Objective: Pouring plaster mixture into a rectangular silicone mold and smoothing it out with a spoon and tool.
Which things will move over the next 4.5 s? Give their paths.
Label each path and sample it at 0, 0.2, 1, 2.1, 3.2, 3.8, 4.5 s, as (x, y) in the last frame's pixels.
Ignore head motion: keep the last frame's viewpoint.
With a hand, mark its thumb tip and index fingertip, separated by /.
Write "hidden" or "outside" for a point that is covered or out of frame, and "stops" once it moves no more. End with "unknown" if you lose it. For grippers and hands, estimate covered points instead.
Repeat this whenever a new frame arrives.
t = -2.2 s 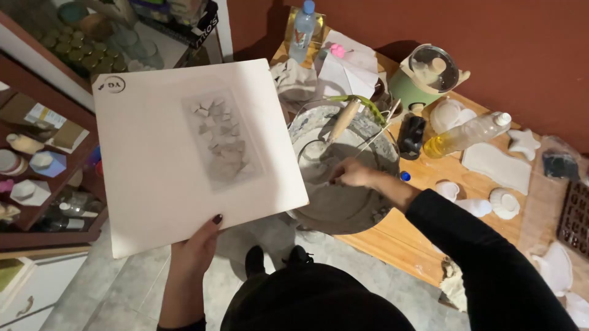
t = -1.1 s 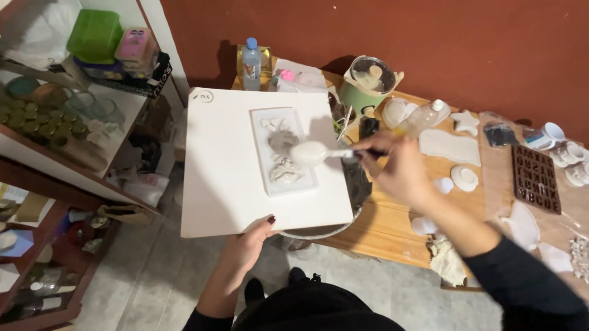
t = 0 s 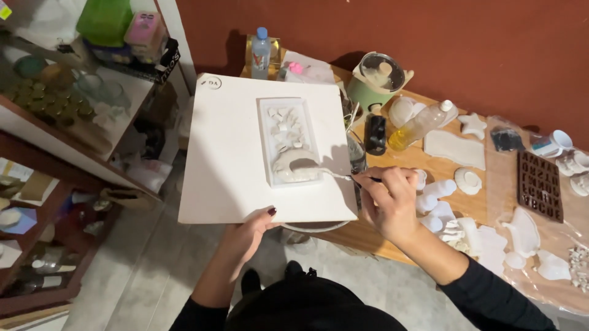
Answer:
white square board: (268, 150) (269, 150) (268, 150) (265, 152) (180, 153) (206, 156) (297, 161)
rectangular silicone mold: (290, 143) (291, 143) (292, 143) (287, 144) (208, 138) (230, 142) (320, 156)
plaster-coated spoon with dark handle: (331, 173) (330, 172) (327, 171) (348, 148) (306, 193) (363, 163) (352, 127)
left hand: (269, 211)/(273, 197) (270, 211)/(272, 199) (272, 212)/(274, 198) (267, 216)/(270, 202) (197, 222)/(185, 197) (216, 218)/(209, 200) (284, 223)/(290, 211)
right hand: (370, 188)/(362, 179) (365, 185)/(357, 176) (352, 183)/(345, 171) (374, 165)/(369, 153) (313, 191)/(313, 190) (388, 161)/(381, 159) (377, 139)/(371, 128)

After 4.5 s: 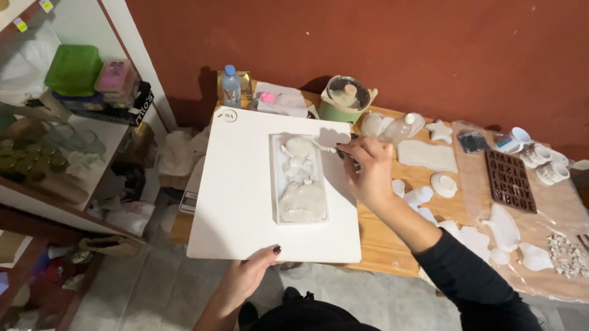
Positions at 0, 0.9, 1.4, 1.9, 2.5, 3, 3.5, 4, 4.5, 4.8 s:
white square board: (278, 186) (278, 182) (221, 187) (134, 215) (164, 184) (185, 175) (251, 187) (261, 186) (263, 185) (255, 188)
rectangular silicone mold: (300, 178) (299, 175) (245, 174) (164, 191) (186, 170) (210, 167) (271, 183) (284, 187) (285, 186) (278, 188)
plaster-coated spoon with dark handle: (324, 148) (327, 150) (336, 138) (268, 211) (293, 242) (329, 230) (329, 177) (301, 180) (293, 188) (301, 187)
left hand: (272, 249)/(277, 236) (272, 246)/(277, 235) (228, 263)/(224, 250) (179, 292)/(151, 266) (173, 260)/(164, 239) (183, 235)/(186, 217) (231, 244)/(240, 229) (236, 246)/(248, 239) (237, 248)/(246, 243) (233, 249)/(241, 243)
right hand: (349, 157)/(341, 147) (353, 161)/(344, 152) (356, 146)/(351, 140) (270, 207)/(264, 206) (304, 237)/(298, 237) (351, 231)/(345, 227) (356, 189)/(349, 177) (324, 200)/(315, 190) (321, 211)/(310, 200) (327, 209)/(322, 196)

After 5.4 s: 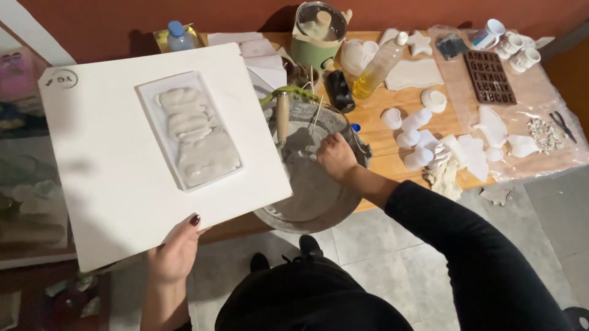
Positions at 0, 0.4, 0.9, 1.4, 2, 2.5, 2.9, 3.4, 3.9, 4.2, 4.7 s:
white square board: (164, 149) (168, 147) (162, 145) (205, 137) (283, 145) (280, 143) (280, 144) (277, 142) (280, 145) stops
rectangular silicone mold: (190, 131) (193, 130) (189, 126) (228, 123) (306, 139) (304, 137) (305, 139) (301, 137) (303, 140) stops
plaster-coated spoon with dark handle: (315, 155) (314, 187) (304, 179) (384, 137) (347, 121) (334, 145) (332, 150) (333, 162) (333, 168) (336, 163) (341, 169)
left hand: (193, 221)/(180, 191) (193, 221)/(180, 195) (190, 215)/(179, 187) (216, 203)/(204, 183) (276, 213)/(283, 199) (275, 213)/(281, 203) stops
right hand: (328, 159)/(328, 154) (324, 185)/(325, 178) (323, 178)/(318, 178) (414, 140)/(405, 136) (369, 142)/(360, 130) (368, 158)/(359, 147) (361, 167)/(351, 157) (365, 171)/(357, 160) (365, 177)/(352, 166) (370, 170)/(358, 161) (378, 178)/(367, 167)

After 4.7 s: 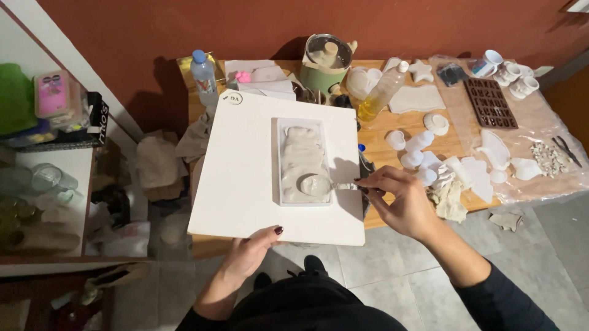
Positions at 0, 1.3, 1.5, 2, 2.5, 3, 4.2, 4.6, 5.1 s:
white square board: (283, 167) (283, 158) (283, 155) (279, 135) (179, 156) (162, 178) (248, 176) (286, 186) (284, 182)
rectangular silicone mold: (305, 162) (306, 152) (306, 149) (305, 129) (208, 144) (186, 162) (269, 169) (311, 179) (308, 176)
plaster-coated spoon with dark handle: (339, 186) (337, 175) (346, 147) (366, 104) (346, 164) (324, 204) (400, 152) (351, 136) (344, 139)
left hand: (276, 232)/(282, 222) (276, 220)/(281, 212) (274, 216)/(279, 210) (274, 205)/(279, 183) (182, 241)/(179, 246) (177, 254)/(165, 234) (247, 240)/(249, 225) (274, 253)/(278, 248) (274, 252)/(278, 246)
right hand: (373, 193)/(362, 183) (372, 183)/(358, 177) (383, 158)/(384, 160) (399, 113)/(395, 107) (358, 170)/(354, 169) (330, 196)/(332, 197) (426, 159)/(421, 152) (373, 142)/(373, 138) (368, 147)/(364, 140)

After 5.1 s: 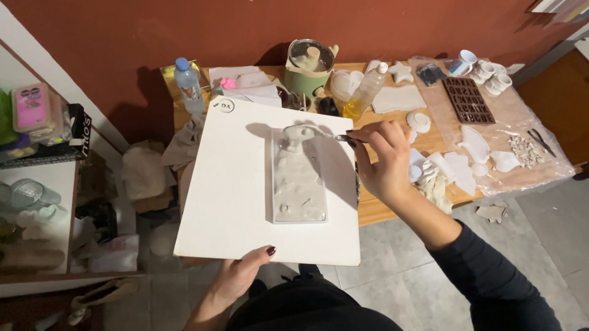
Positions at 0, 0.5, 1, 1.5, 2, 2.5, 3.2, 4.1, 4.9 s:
white square board: (274, 181) (278, 180) (279, 180) (280, 180) (278, 182) (276, 181) (196, 175) (146, 186) (217, 178)
rectangular silicone mold: (298, 175) (303, 174) (303, 175) (304, 175) (302, 177) (300, 175) (222, 161) (172, 166) (239, 164)
plaster-coated spoon with dark handle: (333, 136) (335, 139) (340, 143) (338, 145) (325, 152) (322, 151) (347, 156) (291, 206) (379, 151)
left hand: (266, 252)/(270, 246) (269, 252)/(273, 248) (269, 252)/(275, 243) (270, 250)/(277, 245) (271, 253)/(277, 249) (269, 250)/(275, 246) (209, 244)/(206, 233) (176, 258)/(152, 230) (227, 244)/(222, 229)
right hand: (357, 144)/(353, 137) (360, 147)/(357, 141) (366, 152)/(362, 146) (364, 153)/(360, 148) (351, 157)/(347, 150) (349, 153)/(346, 147) (364, 156)/(362, 156) (304, 205)/(300, 204) (414, 154)/(402, 146)

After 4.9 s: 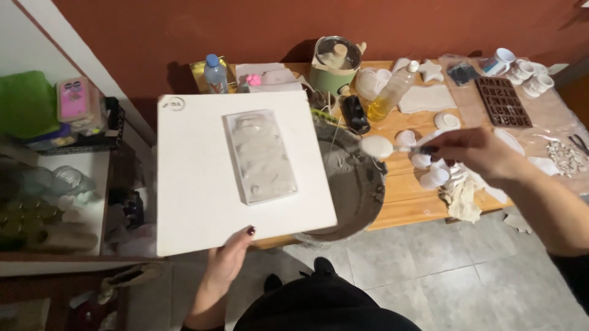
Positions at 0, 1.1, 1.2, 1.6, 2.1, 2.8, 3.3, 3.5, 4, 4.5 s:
white square board: (239, 168) (285, 175) (285, 175) (285, 175) (285, 174) (282, 172) (285, 173) (285, 173) (286, 173) (201, 164)
rectangular silicone mold: (261, 156) (310, 170) (311, 170) (311, 171) (309, 168) (307, 167) (309, 168) (309, 168) (311, 168) (226, 150)
plaster-coated spoon with dark handle: (403, 149) (356, 137) (354, 139) (356, 147) (350, 162) (346, 173) (356, 157) (357, 165) (355, 160) (366, 176)
left hand: (246, 234)/(242, 219) (280, 244)/(285, 238) (280, 245)/(284, 236) (281, 244)/(284, 236) (278, 244)/(281, 230) (278, 243)/(280, 231) (275, 244)/(277, 227) (275, 243)/(277, 227) (277, 244)/(278, 228) (210, 235)/(205, 208)
right hand: (440, 154)/(428, 145) (390, 153)/(382, 141) (390, 155)/(379, 143) (392, 164)/(384, 152) (385, 177)/(376, 164) (387, 189)/(379, 178) (400, 164)/(384, 152) (406, 171)/(380, 156) (398, 166)/(374, 154) (388, 172)/(376, 170)

